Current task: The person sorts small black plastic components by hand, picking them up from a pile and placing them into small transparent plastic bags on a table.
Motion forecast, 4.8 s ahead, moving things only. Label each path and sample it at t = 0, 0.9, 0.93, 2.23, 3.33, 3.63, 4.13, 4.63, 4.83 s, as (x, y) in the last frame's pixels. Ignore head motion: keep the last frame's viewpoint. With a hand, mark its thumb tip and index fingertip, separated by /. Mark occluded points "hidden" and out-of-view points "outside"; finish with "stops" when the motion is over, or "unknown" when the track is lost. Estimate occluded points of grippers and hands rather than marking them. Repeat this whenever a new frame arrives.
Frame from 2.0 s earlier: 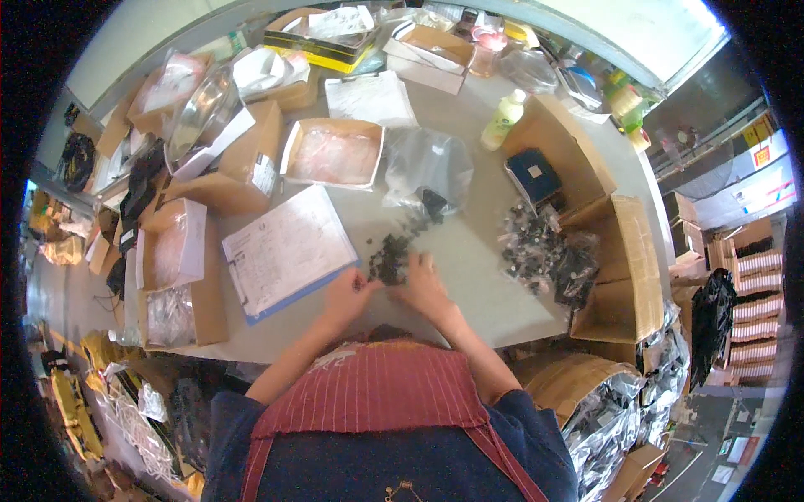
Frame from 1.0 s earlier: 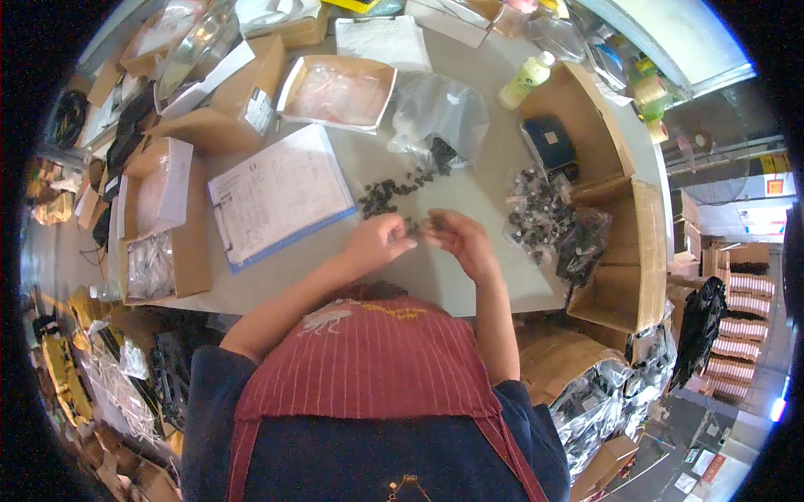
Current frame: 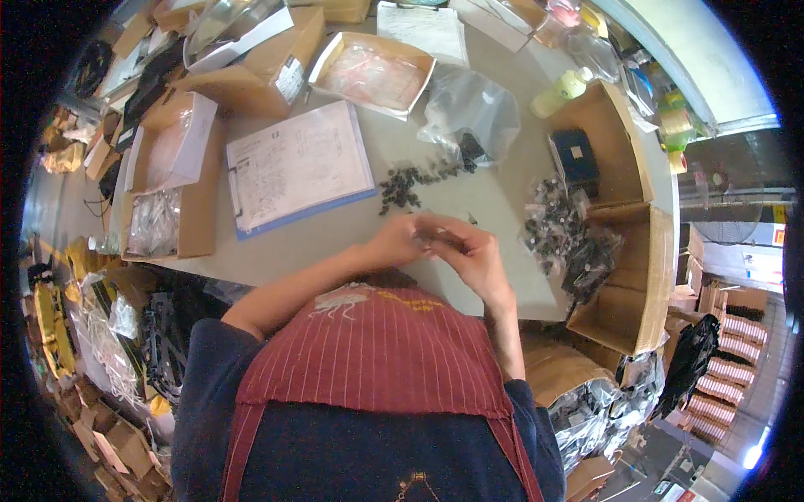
small clear plastic bag: (425, 237) (417, 227) (418, 230) (412, 233) (419, 222) (480, 215) (514, 211) stops
small clear plastic bag: hidden hidden hidden hidden hidden hidden (378, 86) (419, 212) (417, 218)
left hand: (437, 255)/(444, 233) (424, 229)/(406, 227) (423, 232)/(406, 229) (418, 247)/(419, 230) (424, 203)/(422, 199) (413, 108)/(410, 100) (382, 94)/(378, 93) (411, 215)/(413, 218) (413, 215)/(412, 219)
right hand: (438, 246)/(430, 221) (448, 229)/(449, 221) (447, 230)/(449, 221) (426, 241)/(417, 231) (438, 222)/(439, 221) (480, 216)/(478, 214) (440, 231)/(440, 223) (430, 222)/(435, 206) (421, 234)/(420, 231)

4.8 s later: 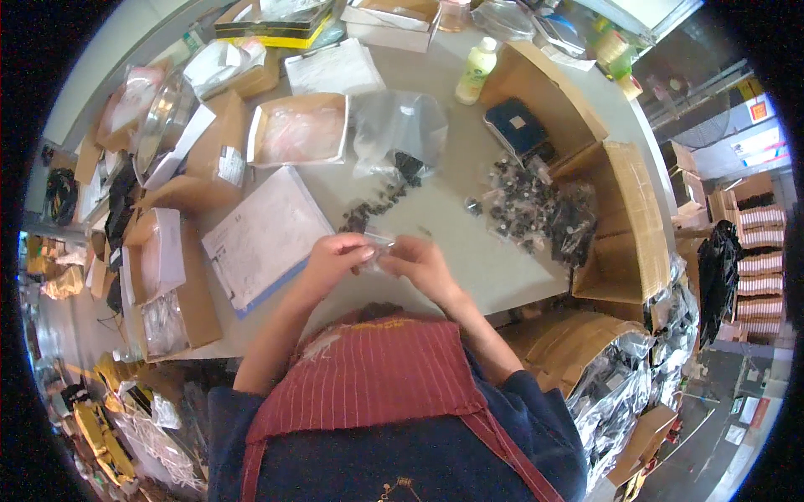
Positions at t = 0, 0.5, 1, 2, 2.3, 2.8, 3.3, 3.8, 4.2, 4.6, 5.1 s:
small clear plastic bag: (377, 250) (362, 245) (342, 275) (383, 251) (383, 249) (382, 251) (386, 251) (387, 244) (392, 257) (407, 261) (381, 270)
left hand: (370, 249)/(373, 252) (356, 234)/(356, 232) (343, 262)/(338, 265) (381, 245)/(377, 244) (382, 242)/(377, 243) (379, 244)/(373, 243) (385, 244)/(378, 244) (384, 238)/(382, 235) (395, 253)/(383, 256) (414, 269)/(410, 254) (387, 275)/(373, 271)
right hand: (385, 263)/(386, 260) (369, 182)/(369, 187) (431, 230)/(429, 215) (483, 251)/(481, 222) (480, 252)/(479, 224) (481, 246)/(479, 218) (481, 242)/(481, 213) (477, 245)/(475, 217) (476, 255)/(471, 226) (440, 279)/(422, 255) (422, 264)/(408, 246)

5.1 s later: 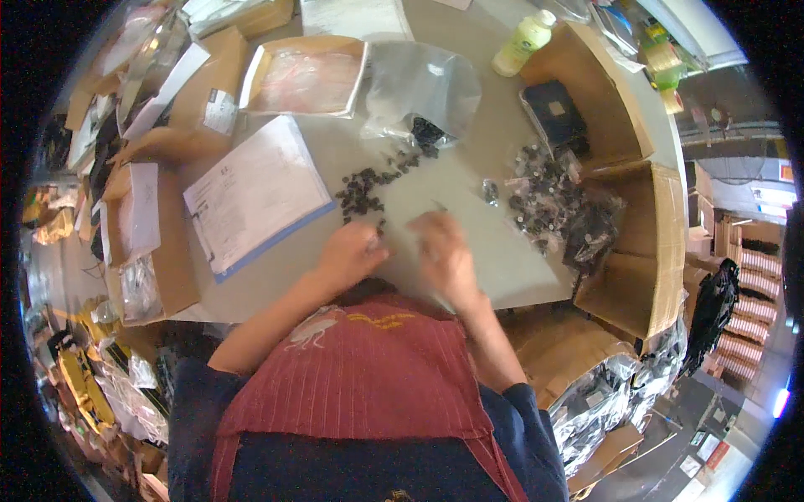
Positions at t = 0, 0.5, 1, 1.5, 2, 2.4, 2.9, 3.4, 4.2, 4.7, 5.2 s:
small clear plastic bag: (379, 246) (357, 246) (373, 246) (369, 242) (374, 243) (373, 240) (375, 239) (368, 239) (372, 238) (385, 225) (397, 228)
small black plastic component: (440, 206) (386, 219) hidden hidden hidden hidden hidden hidden hidden hidden hidden
left hand: (385, 252)/(370, 246) (363, 251)/(351, 249) (382, 254)/(376, 246) (377, 249)/(364, 248) (385, 254)/(370, 250) (381, 251)/(369, 248) (385, 250)/(368, 250) (379, 251)/(376, 227) (360, 240)/(359, 232) (376, 215)/(373, 210) (393, 210)/(392, 206)
right hand: (427, 249)/(414, 228) (395, 223)/(389, 216) (376, 249)/(364, 238) (381, 241)/(375, 229) (391, 210)/(383, 194) (394, 220)/(386, 210) (386, 210)/(383, 197) (371, 250)/(356, 242) (372, 238)/(374, 229) (393, 233)/(399, 225) (411, 225)/(416, 218)

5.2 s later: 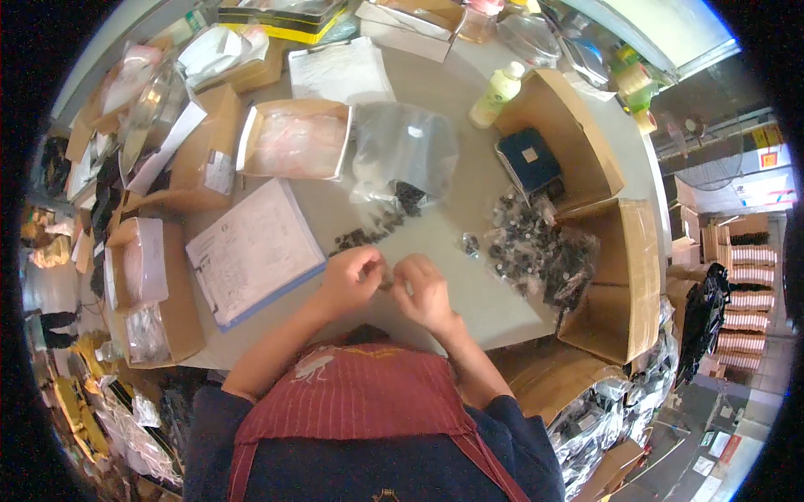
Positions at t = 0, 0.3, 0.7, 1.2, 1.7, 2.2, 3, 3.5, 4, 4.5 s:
small clear plastic bag: (386, 282) (391, 280) (463, 259) (463, 259) (463, 259) hidden hidden hidden hidden hidden
small clear plastic bag: hidden hidden hidden hidden (301, 141) (331, 186) (311, 215) (343, 248) (348, 265) (338, 260)
left hand: (381, 269)/(380, 265) (381, 266)/(379, 261) (325, 197)/(324, 190) (313, 158)/(290, 145) (301, 141)/(298, 139) (311, 168)/(328, 159) (295, 220)/(306, 199) (334, 256)/(331, 248) (342, 261)/(337, 258) (350, 261)/(343, 260)
right hand: (398, 281)/(401, 275) (409, 282)/(413, 277) (538, 171)/(548, 168) (567, 117)/(592, 117) (572, 136)/(579, 116) (346, 192)/(351, 167) (315, 225)/(313, 219) (347, 244)/(343, 226) (350, 282)/(341, 258) (358, 280)/(348, 244)

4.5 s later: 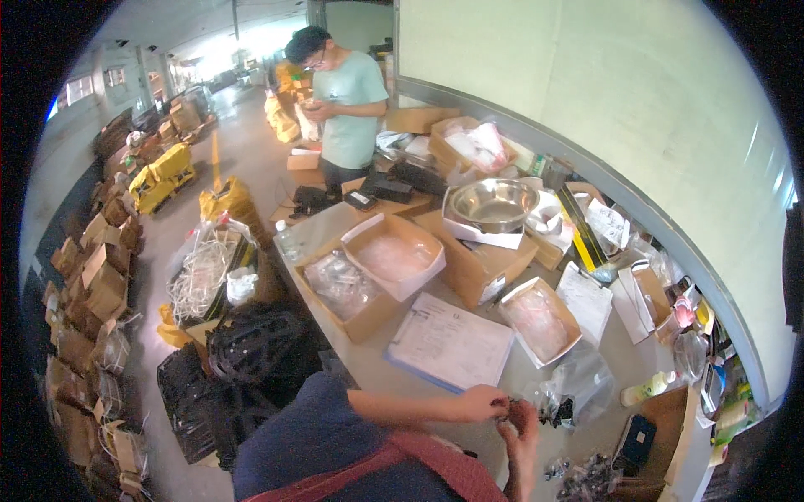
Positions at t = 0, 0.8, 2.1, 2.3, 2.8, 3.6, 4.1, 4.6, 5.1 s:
small clear plastic bag: (505, 407) (505, 425) (489, 426) (489, 436) (489, 443) (497, 444) stops
left hand: (508, 414)/(501, 409) (496, 435)/(496, 423) (485, 432)/(486, 420) (487, 446)/(480, 434) (488, 455)/(481, 444) (495, 453)/(490, 444) stops
right hand: (506, 427)/(524, 405) (510, 440)/(510, 424) (507, 440)/(515, 424) (533, 434)/(538, 416) (523, 449)/(527, 440) (504, 449)/(507, 439) (521, 442)/(525, 430) (506, 442)/(511, 435) (505, 439)/(511, 435)

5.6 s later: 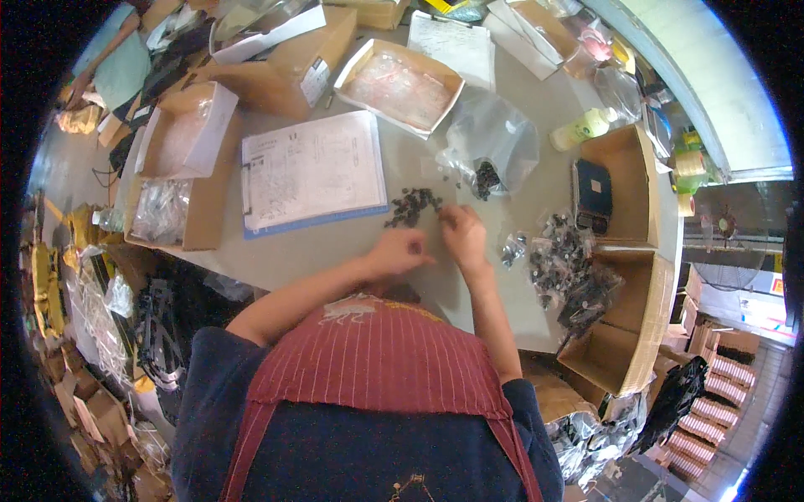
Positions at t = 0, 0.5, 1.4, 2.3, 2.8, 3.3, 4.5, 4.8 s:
small clear plastic bag: (421, 248) (416, 246) (426, 251) (519, 240) stops
small clear plastic bag: hidden hidden hidden (426, 211) (409, 245) (410, 258) (404, 246) (414, 247)
left hand: (431, 263)/(417, 255) (421, 262)/(424, 245) (423, 244)/(423, 236) (413, 221)/(411, 218) (408, 244)/(407, 238) (418, 250)/(410, 250) (415, 254)/(398, 248) (421, 260)/(413, 247)
right hand: (443, 221)/(445, 213) (433, 258)/(422, 247) (431, 253)/(433, 251) (433, 215)/(426, 213) (416, 254)/(421, 241) (419, 262)/(419, 249) (451, 216)/(446, 199) (437, 249)/(435, 240)

